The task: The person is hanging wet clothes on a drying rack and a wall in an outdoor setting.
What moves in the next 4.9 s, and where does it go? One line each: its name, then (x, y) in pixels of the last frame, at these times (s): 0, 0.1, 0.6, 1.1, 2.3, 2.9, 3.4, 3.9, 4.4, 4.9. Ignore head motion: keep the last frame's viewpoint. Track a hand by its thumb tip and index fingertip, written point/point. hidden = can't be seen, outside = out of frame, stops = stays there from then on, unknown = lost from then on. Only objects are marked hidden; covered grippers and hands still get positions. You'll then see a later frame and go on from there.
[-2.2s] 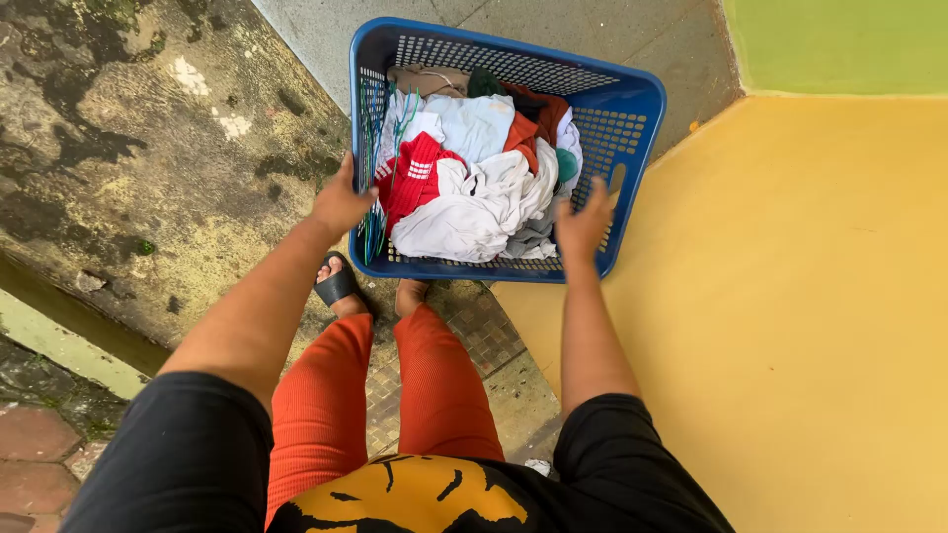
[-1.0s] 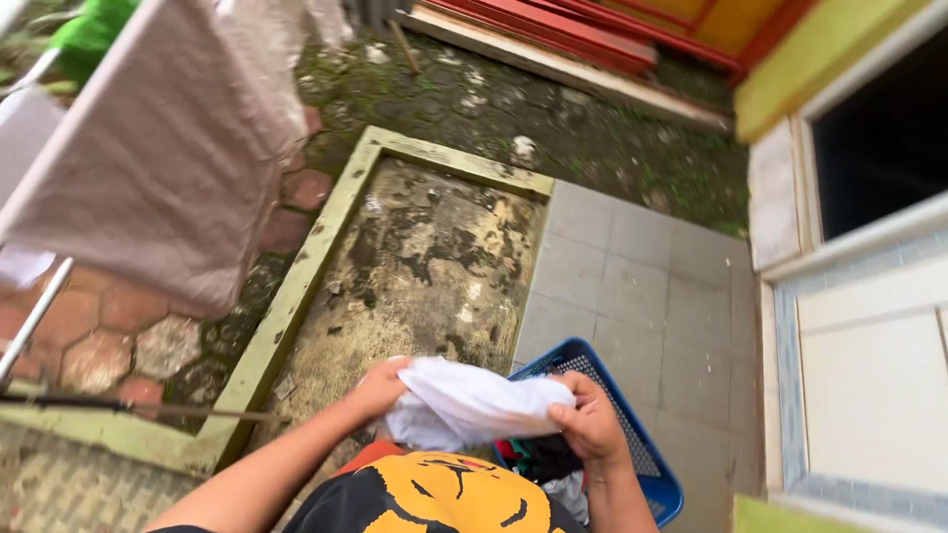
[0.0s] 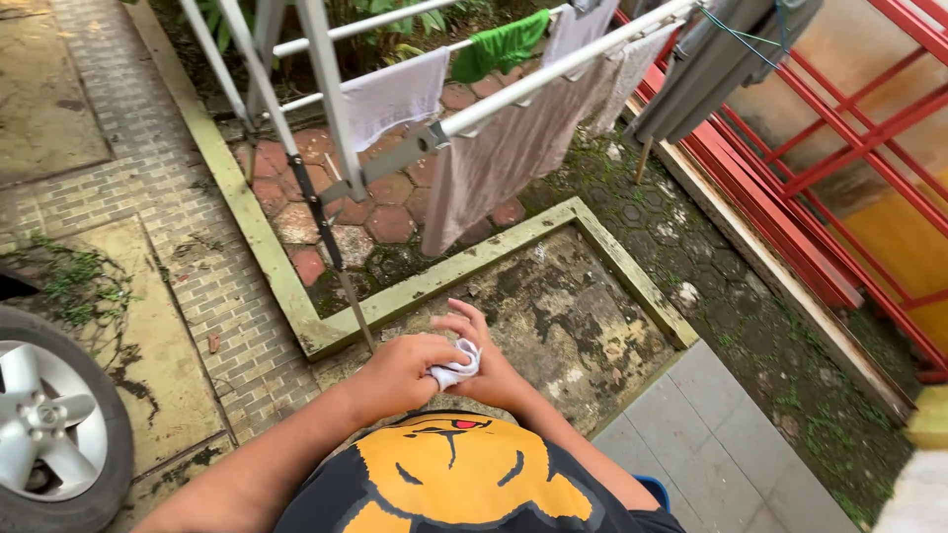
white undershirt: (456, 364) (450, 365) (465, 328) (522, 256) (544, 306) (577, 242) (630, 207) (652, 202) (665, 184) (655, 181)
left hand: (443, 374)/(462, 357) (431, 373)/(451, 361) (430, 295)/(441, 278) (414, 274)/(399, 272) (506, 311)/(501, 313) (592, 195)/(601, 192) (658, 171)/(657, 167) (585, 199)/(587, 192) (613, 166)/(621, 158) (618, 168)/(611, 163)
right hand: (440, 385)/(439, 320) (439, 387)/(434, 365) (509, 358)/(487, 340) (590, 236)/(605, 224) (589, 277)/(559, 272) (640, 236)/(619, 241) (649, 203)/(648, 192) (715, 158)/(729, 155) (717, 154)/(716, 146) (727, 141)/(724, 131)

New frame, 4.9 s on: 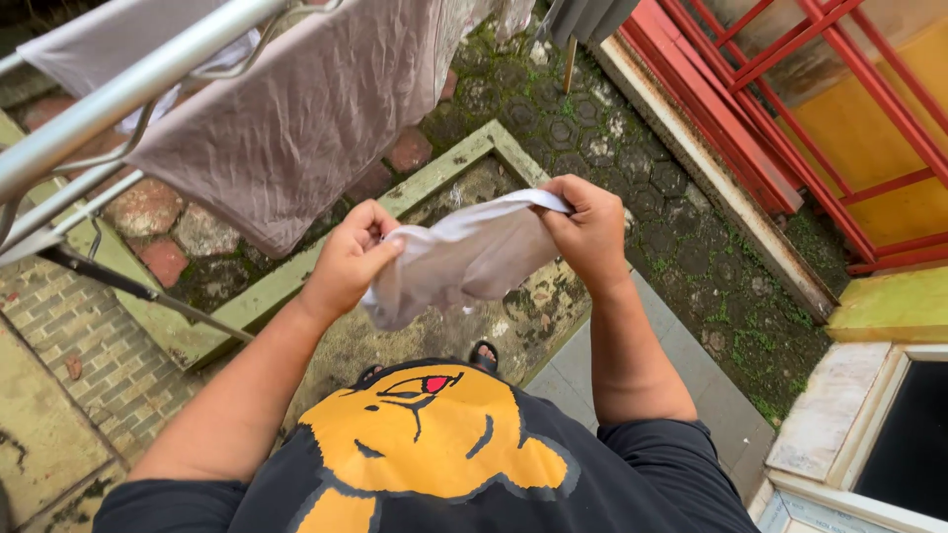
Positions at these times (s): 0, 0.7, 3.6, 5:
white undershirt: (462, 258) (525, 222) outside outside
left hand: (404, 249)/(394, 243) (483, 299)/(481, 278) outside unknown
right hand: (549, 203)/(544, 191) (668, 138)/(661, 123) outside outside

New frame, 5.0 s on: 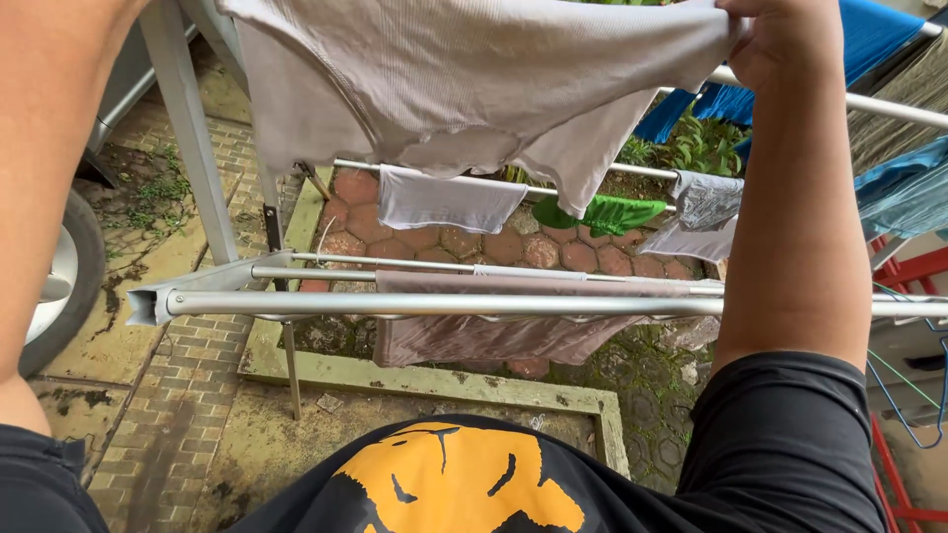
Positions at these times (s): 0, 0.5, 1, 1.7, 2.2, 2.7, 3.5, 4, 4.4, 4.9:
white undershirt: (467, 81) (430, 194) (430, 194) (430, 194) (430, 194) hidden hidden hidden hidden hidden
mauve cloth: (496, 329) (496, 329) (538, 389) (521, 387) (589, 400) (689, 512) outside outside outside outside
right hand: outside (837, 518)/(801, 507) (684, 334)/(683, 334) (673, 334)/(666, 334) (709, 506)/(697, 513) outside outside outside outside outside

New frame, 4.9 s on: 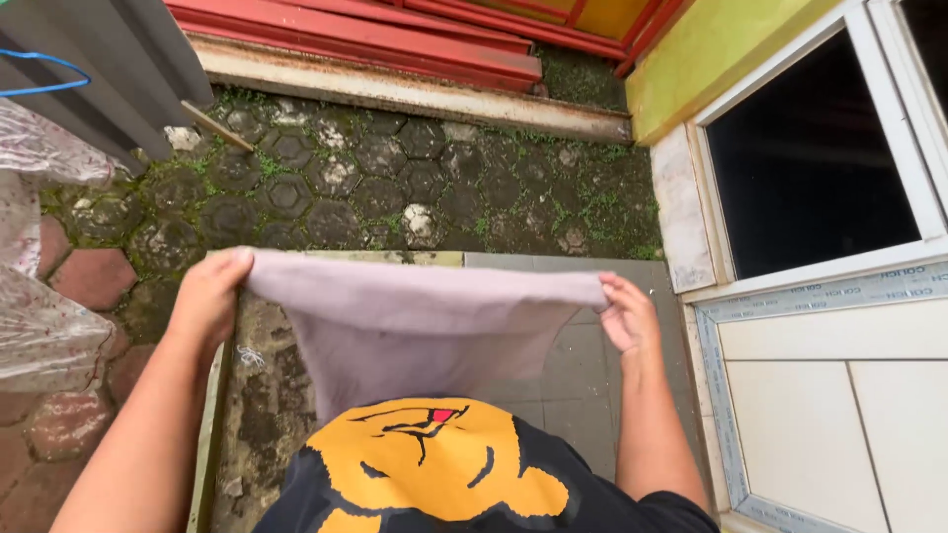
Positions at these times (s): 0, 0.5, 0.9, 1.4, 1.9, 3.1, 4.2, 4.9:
mauve cloth: (430, 318) (468, 172) (534, 39) outside outside outside outside outside
left hand: (252, 259)/(266, 260) (269, 119)/(279, 120) (318, 6)/(328, 10) outside outside outside outside outside
right hand: (601, 287)/(596, 276) (651, 214)/(657, 198) (672, 135)/(685, 118) (723, 40)/(736, 29) outside outside outside outside

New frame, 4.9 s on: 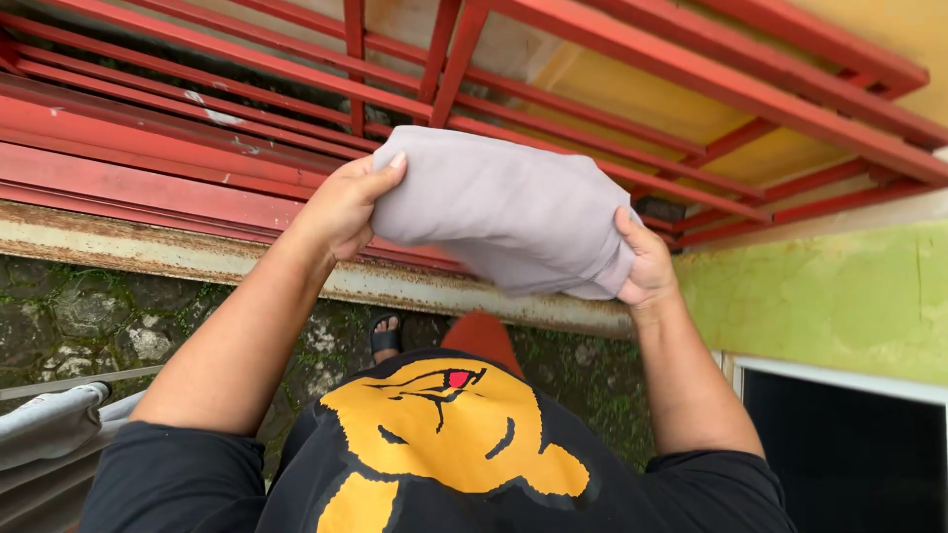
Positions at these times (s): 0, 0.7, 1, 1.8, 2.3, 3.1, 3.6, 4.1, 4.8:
mauve cloth: (504, 207) (553, 145) (492, 265) (503, 267) (477, 285) outside outside outside hidden
gray polo shirt on a hanger: (52, 466) (52, 466) (52, 466) (52, 466) (52, 466) (52, 466) (52, 466) (52, 466) outside
left hand: (401, 157)/(428, 158) (468, 100)/(484, 117) (433, 265)/(435, 278) (434, 256)/(443, 268) (436, 292)/(430, 302) (363, 90)/(346, 59) (347, 286)/(341, 274) (191, 486)/(178, 477) outside
right hand: (622, 210)/(586, 191) (636, 193)/(627, 163) (551, 322)/(542, 311) (588, 292)/(579, 283) (528, 304)/(527, 320) (466, 45)/(457, 49) (411, 233)/(403, 237) (232, 428)/(240, 428) outside

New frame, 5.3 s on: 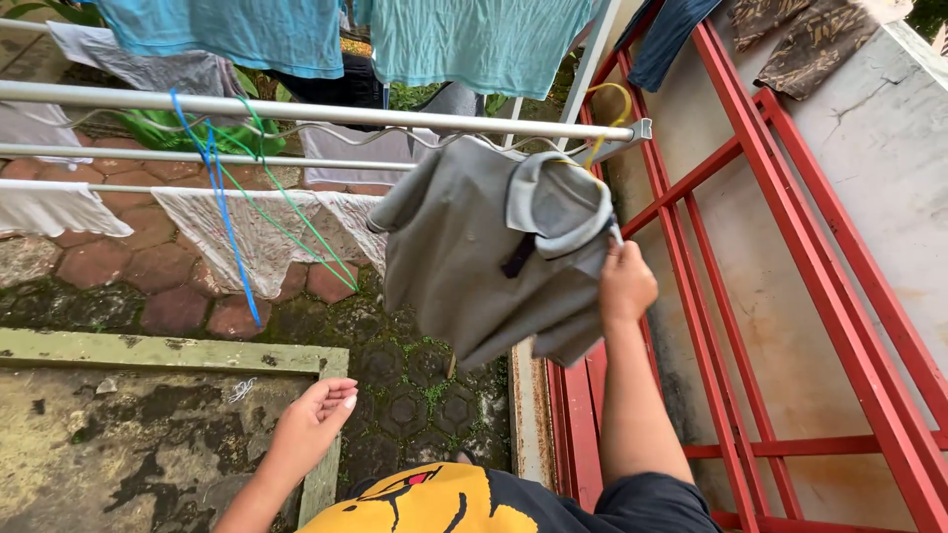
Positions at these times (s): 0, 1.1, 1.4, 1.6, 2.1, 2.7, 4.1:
gray polo shirt on a hanger: (496, 252) (499, 185) stops
small light turquoise shirt: (474, 41) (484, 6) (423, 21) (341, 83) (214, 6) (363, 33) (26, 372)
left hand: (352, 401)/(354, 384) (358, 11)/(354, 2) outside outside outside outside outside
right hand: (609, 241)/(617, 258) outside (403, 65)/outside (378, 57)/(348, 10) (278, 58)/outside outside (40, 337)/(51, 335)

